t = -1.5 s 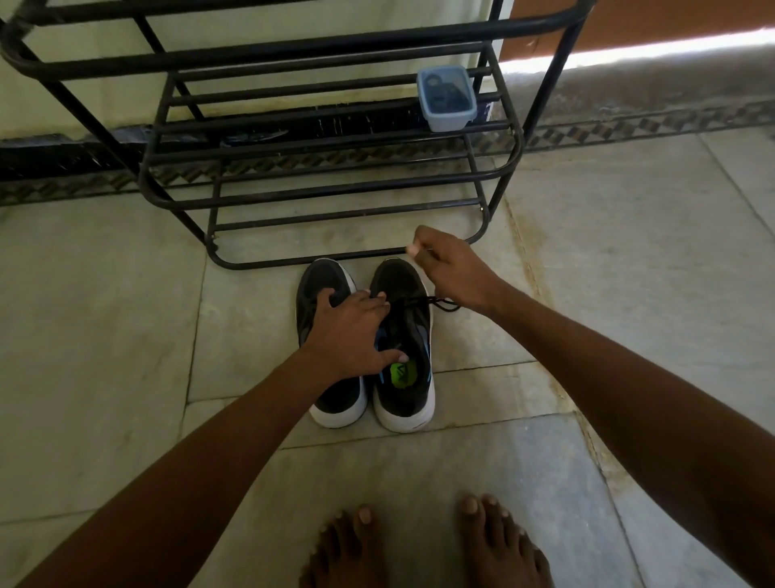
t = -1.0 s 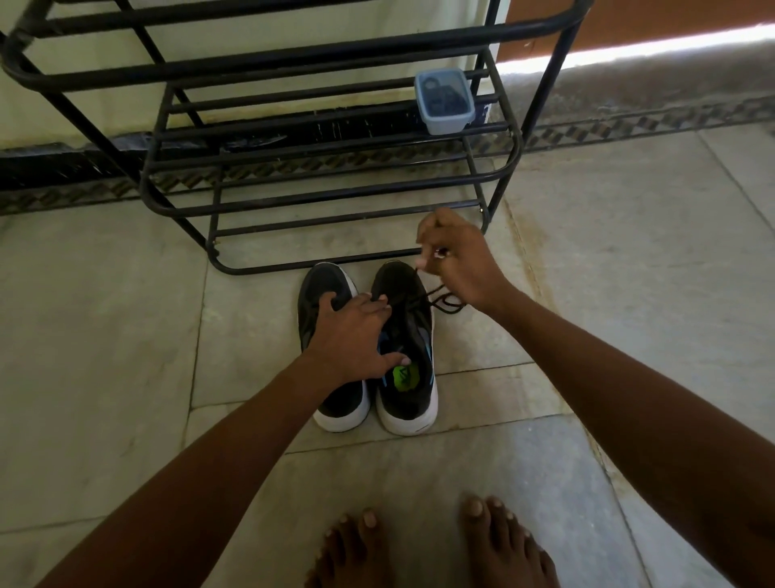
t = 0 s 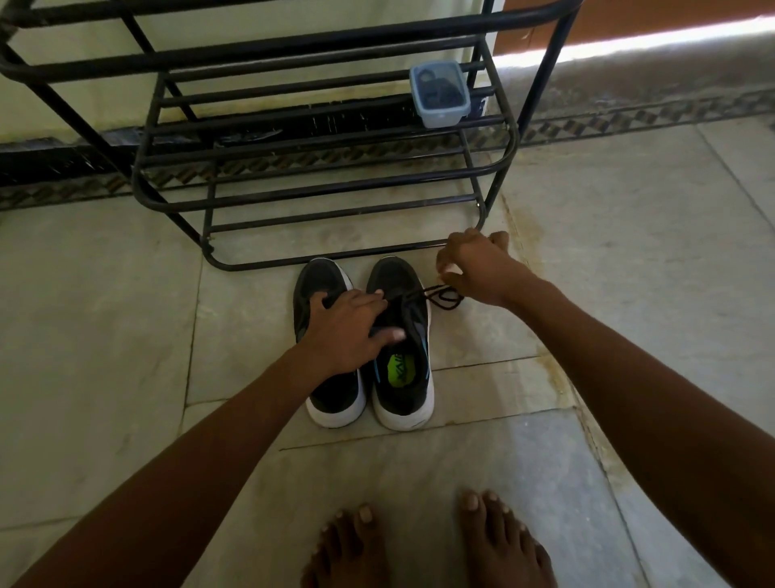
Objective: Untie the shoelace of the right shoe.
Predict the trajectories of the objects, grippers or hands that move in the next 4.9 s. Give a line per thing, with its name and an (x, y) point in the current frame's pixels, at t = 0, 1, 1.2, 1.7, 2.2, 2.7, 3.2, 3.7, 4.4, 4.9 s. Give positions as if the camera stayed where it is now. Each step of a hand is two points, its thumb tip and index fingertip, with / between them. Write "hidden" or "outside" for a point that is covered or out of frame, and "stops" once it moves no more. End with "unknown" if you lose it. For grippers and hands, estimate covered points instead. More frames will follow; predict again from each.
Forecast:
black shoelace: (441, 295) (451, 300) (450, 302) (450, 300) (444, 300) (432, 302) (430, 307) (428, 310) (425, 303) (423, 303)
left hand: (402, 327)/(386, 295) (380, 278)/(384, 277) (394, 301)/(392, 294) (392, 293)/(389, 283) (362, 231)/(370, 249) (376, 267)/(363, 276) (389, 281)/(395, 276) (378, 276)/(370, 290) (390, 283)/(384, 266) (374, 296)/(364, 294)
right hand: (445, 272)/(447, 271) (410, 341)/(412, 323) stops

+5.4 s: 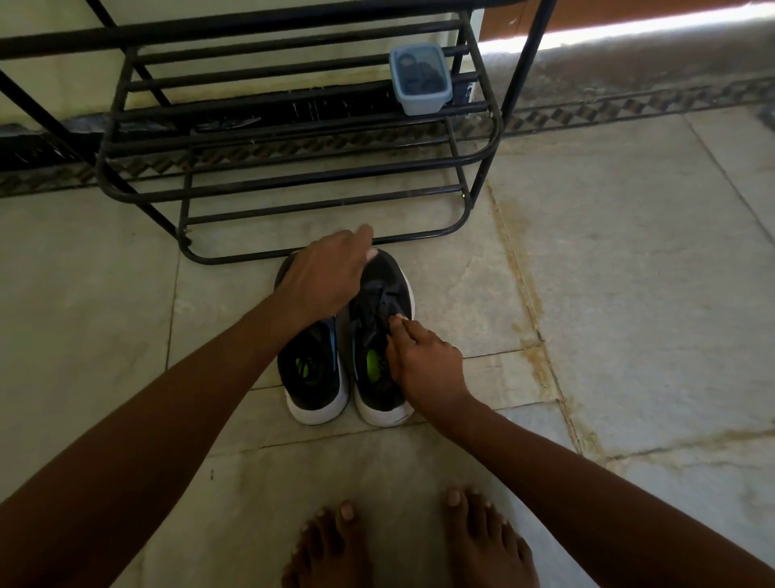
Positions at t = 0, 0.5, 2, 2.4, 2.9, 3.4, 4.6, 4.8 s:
black shoelace: (366, 276) (337, 264) (494, 319) (513, 321) (501, 321) (517, 314) (533, 317) (537, 317)
left hand: (372, 249)/(365, 254) (355, 249)/(337, 264) (491, 311)/(499, 291) (472, 315)/(476, 300) (465, 338)/(473, 329) (489, 335)/(496, 322) (510, 358)/(515, 316) (512, 355)/(516, 317)
right hand: (392, 337)/(398, 318) (385, 337)/(392, 321) (501, 333)/(496, 328) (557, 327)/(553, 320) (531, 331)/(534, 319) (557, 331)/(544, 324) (554, 347)/(601, 343) (570, 343)/(598, 335)

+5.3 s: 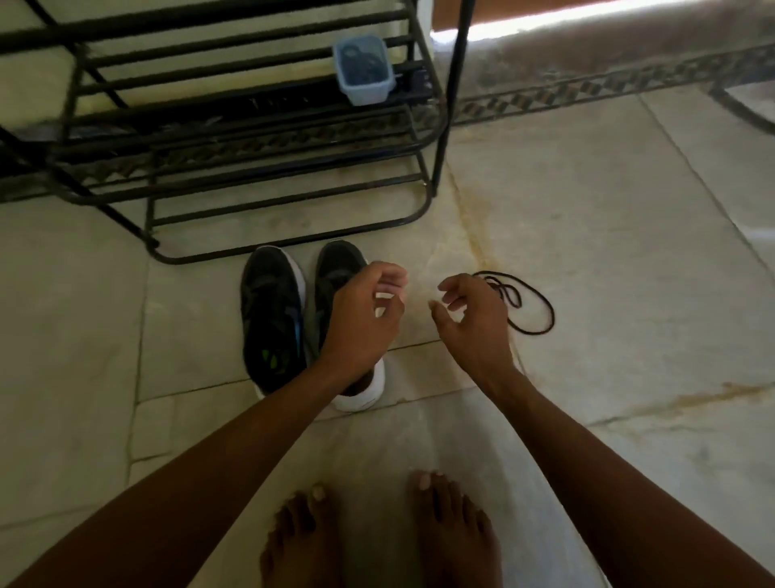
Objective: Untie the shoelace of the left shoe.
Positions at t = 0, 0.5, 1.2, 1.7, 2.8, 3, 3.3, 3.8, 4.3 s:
black shoelace: (271, 309) (271, 309) (265, 323) (272, 310) (267, 318) (266, 318) (260, 320) (266, 319) (267, 315)
left hand: (396, 294)/(403, 276) (259, 335)/(239, 303) (244, 341)/(243, 315) (236, 296)/(234, 303) (249, 328)/(245, 315) (244, 322)/(242, 312) (241, 328)/(238, 324) (239, 331)/(244, 332) (250, 338)/(248, 331)
right hand: (433, 304)/(441, 292) (316, 308)/(319, 308) (270, 325)/(267, 318) (275, 326)/(287, 320) (278, 304)/(265, 308) (278, 308)/(267, 310) (280, 315)/(264, 312) (269, 320)/(263, 313) (259, 329)/(272, 332)

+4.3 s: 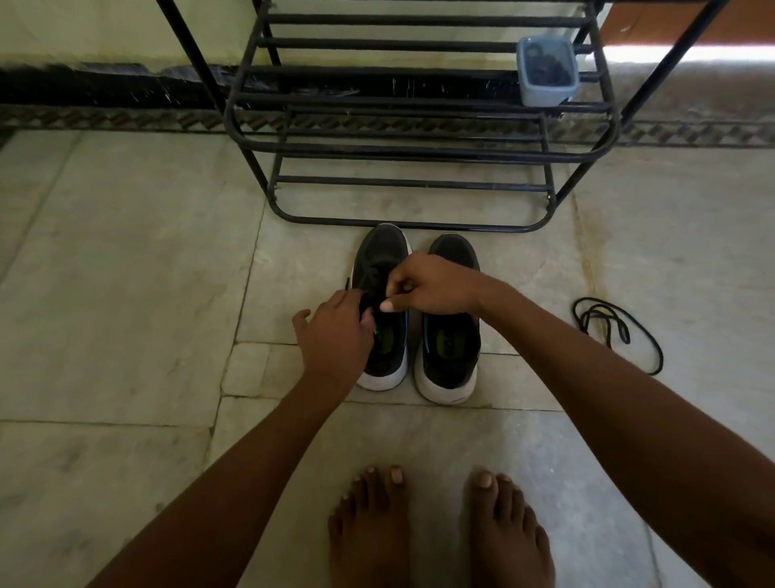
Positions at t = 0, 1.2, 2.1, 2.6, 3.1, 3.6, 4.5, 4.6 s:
black shoelace: (379, 291) (402, 284) (403, 291) (395, 290) (391, 287) (383, 275) stops
left hand: (362, 309)/(359, 302) (365, 314)/(358, 306) (372, 294)/(387, 283) (373, 287)/(385, 285) (382, 306)/(382, 291) (364, 282)/(374, 269) (369, 273)/(370, 269) (369, 252)/(372, 255)
right hand: (385, 304)/(393, 309) (417, 233)/(429, 252) (429, 296)/(432, 296) (395, 311)/(406, 310) (396, 317)/(400, 313) (393, 319)/(397, 307) stops

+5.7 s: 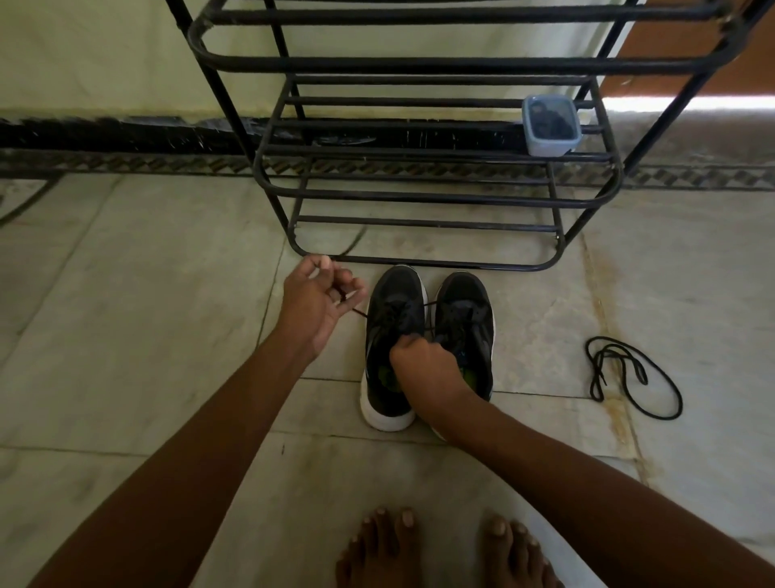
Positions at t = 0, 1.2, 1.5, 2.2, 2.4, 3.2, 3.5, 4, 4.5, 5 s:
black shoelace: (367, 314) (388, 321) (394, 330) (423, 302) (425, 309) (430, 306) (430, 306) (429, 307) (425, 305) (421, 307)
left hand: (335, 265)/(342, 271) (371, 337)/(375, 320) (372, 334)/(374, 331) (371, 334)/(373, 327) (372, 333)/(372, 326) (378, 335)/(375, 333) (381, 313)/(390, 307) (383, 322)/(391, 319) (388, 315)/(392, 315) (393, 312)/(397, 310)
right hand: (404, 364)/(406, 342) (400, 325)/(397, 320) (399, 322)/(396, 325) (436, 277)/(432, 288) (430, 278)/(433, 285) (457, 287)/(466, 301) (449, 325)/(452, 296) (409, 359)/(413, 343) stops

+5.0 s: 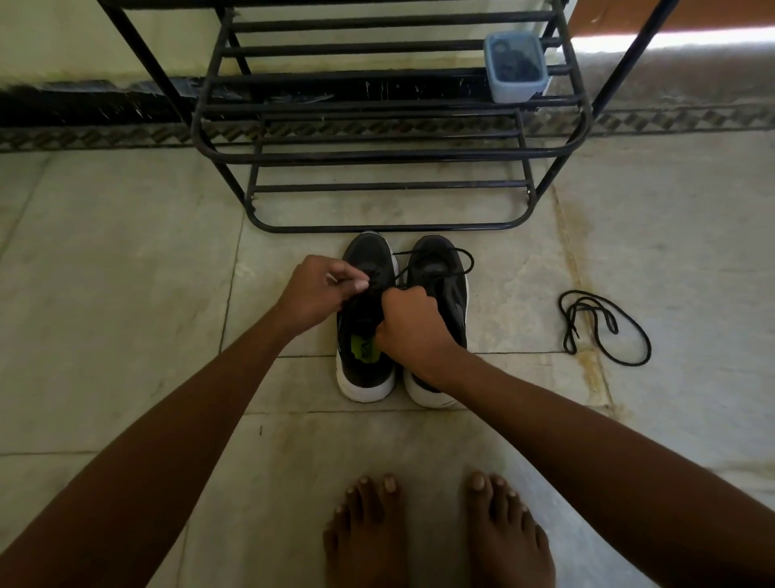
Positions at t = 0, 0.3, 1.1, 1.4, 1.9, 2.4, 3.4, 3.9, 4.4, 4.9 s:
black shoelace: (390, 274) (355, 276) (345, 280) (352, 275) (333, 291) (356, 290) (358, 281) (330, 292) (358, 284) (361, 284)
left hand: (362, 281)/(365, 279) (321, 253)/(333, 259) (338, 241)/(347, 253) (353, 259)/(355, 256) (319, 304)/(311, 308) (346, 306)/(346, 295) (349, 282)/(350, 278) (313, 298)/(302, 294) (348, 300)/(348, 287) (353, 312)/(348, 287)
right hand: (378, 323)/(385, 316) (377, 326)/(381, 310) (376, 324)/(382, 306) (378, 324)/(383, 308) (374, 292)/(394, 292) (384, 282)/(371, 284) (378, 280)/(372, 282) (377, 281)/(373, 282) (380, 266)/(378, 270) (372, 279)/(375, 275)

